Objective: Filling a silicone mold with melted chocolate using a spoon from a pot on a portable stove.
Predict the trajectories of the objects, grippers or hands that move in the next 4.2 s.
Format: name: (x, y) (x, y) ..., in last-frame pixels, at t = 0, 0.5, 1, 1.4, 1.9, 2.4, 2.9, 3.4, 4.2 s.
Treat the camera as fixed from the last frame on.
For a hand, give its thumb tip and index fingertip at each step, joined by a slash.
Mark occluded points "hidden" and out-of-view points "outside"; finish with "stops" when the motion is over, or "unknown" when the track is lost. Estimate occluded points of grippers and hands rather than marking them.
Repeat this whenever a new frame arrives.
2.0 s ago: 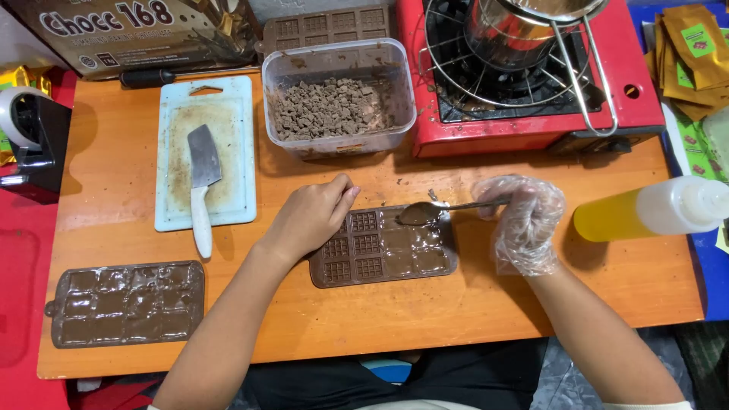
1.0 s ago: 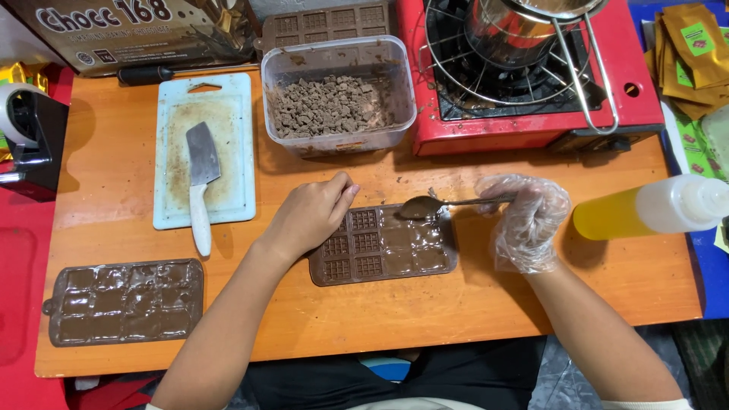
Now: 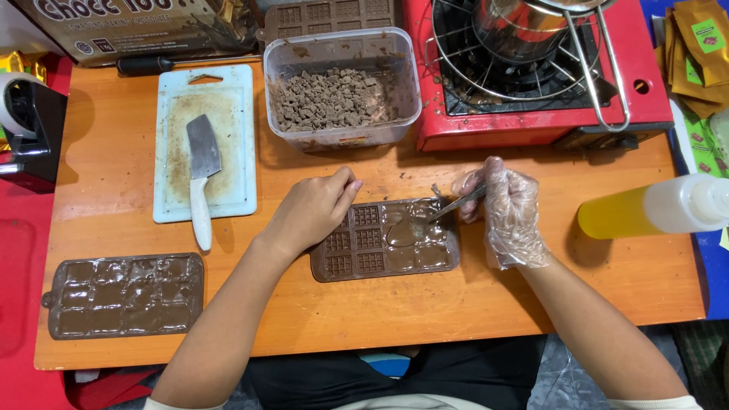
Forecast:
metal spoon: (441, 212) (442, 211) (441, 209) (447, 207) (439, 203) (437, 195) (437, 196) (451, 194) (465, 209)
right hand: (496, 154)/(462, 189) (501, 152)/(466, 186) (499, 151)/(464, 188) (515, 147)/(473, 184) (500, 152)/(464, 183) (500, 152)/(466, 178) (500, 152)/(466, 180) (543, 145)/(492, 174) (564, 154)/(509, 185)

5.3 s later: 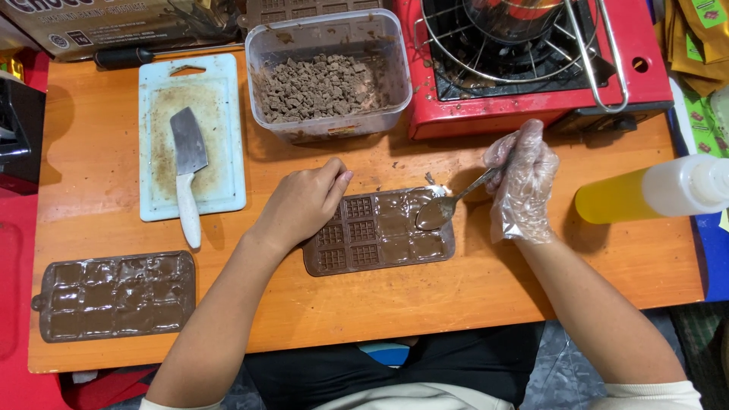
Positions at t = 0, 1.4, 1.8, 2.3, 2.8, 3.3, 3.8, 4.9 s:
metal spoon: (465, 192) (450, 200) (449, 201) (448, 196) (449, 187) (460, 186) (477, 180) (475, 195)
right hand: (541, 118)/(492, 161) (519, 130)/(474, 171) (513, 130)/(473, 169) (521, 128)/(478, 169) (526, 122)/(479, 157) (539, 117)/(492, 152) (572, 118)/(516, 150) (559, 117)/(510, 156)

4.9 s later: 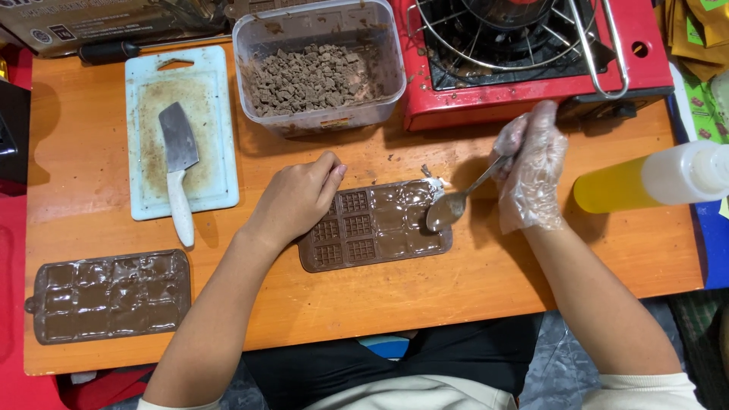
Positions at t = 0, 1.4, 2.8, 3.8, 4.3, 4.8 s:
right hand: (557, 105)/(507, 146) (541, 103)/(497, 147) (547, 105)/(499, 149) (570, 103)/(518, 145) (566, 101)/(518, 143) (561, 109)/(511, 146)

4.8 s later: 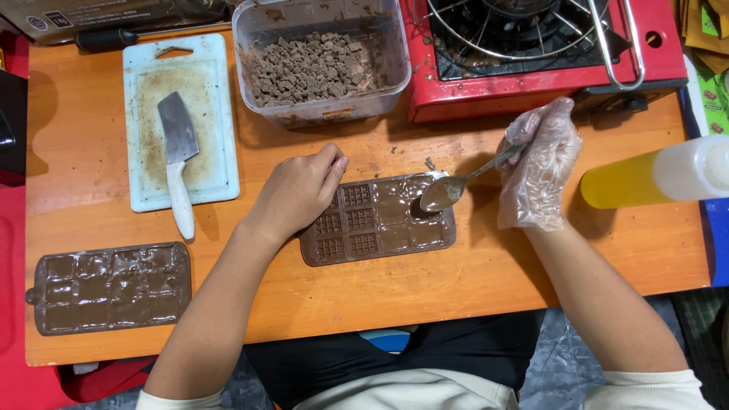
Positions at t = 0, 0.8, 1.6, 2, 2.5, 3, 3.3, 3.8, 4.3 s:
metal spoon: (472, 175) (444, 204) (440, 188) (431, 192) (431, 188) (434, 187) (432, 182) stops
right hand: (572, 101)/(519, 139) (542, 235)/(473, 208) (483, 204)/(463, 191) (441, 226)/(440, 188) (469, 196)/(465, 201) (474, 188)/(473, 194) (480, 196)/(469, 195) (470, 192)/(471, 198) (480, 200)/(468, 195)

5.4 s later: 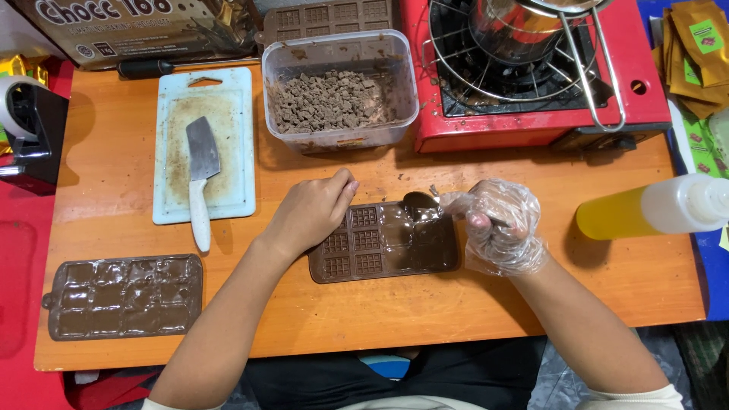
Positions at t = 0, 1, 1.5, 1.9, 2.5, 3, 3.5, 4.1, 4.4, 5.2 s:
metal spoon: (436, 205) (465, 201) (466, 200) (466, 201) (464, 202) (467, 213) (465, 216) stops
right hand: (477, 217)/(471, 220) (503, 205)/(525, 204) (499, 205)/(512, 193) (495, 205)/(506, 190) (494, 209)/(497, 191) (495, 218)/(495, 201) (493, 219)/(486, 200) (491, 222)/(480, 205) (488, 222)/(475, 205) (485, 221)/(465, 208)

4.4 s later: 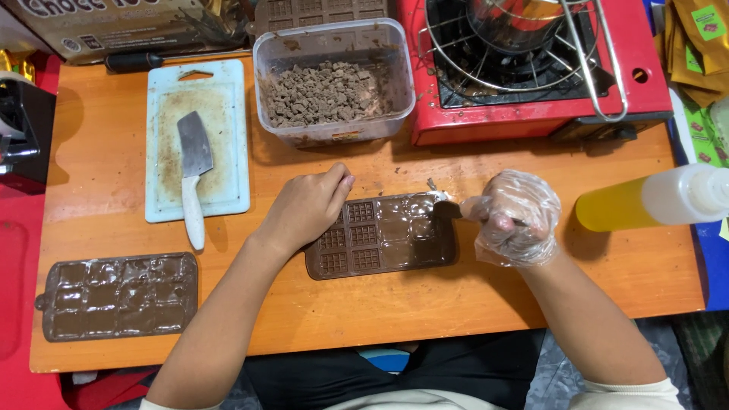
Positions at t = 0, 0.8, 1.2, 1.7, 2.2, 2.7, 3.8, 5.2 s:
metal spoon: (460, 212) (463, 212) (465, 209) (410, 219) (412, 221) (414, 222) (413, 229) (420, 233)
right hand: (487, 217)/(473, 199) (484, 216)/(464, 202) (483, 217)/(458, 204) (439, 234)/(423, 215) (443, 238)/(426, 219) (458, 237)/(432, 217) (454, 220)/(435, 231) (464, 224)/(442, 235)

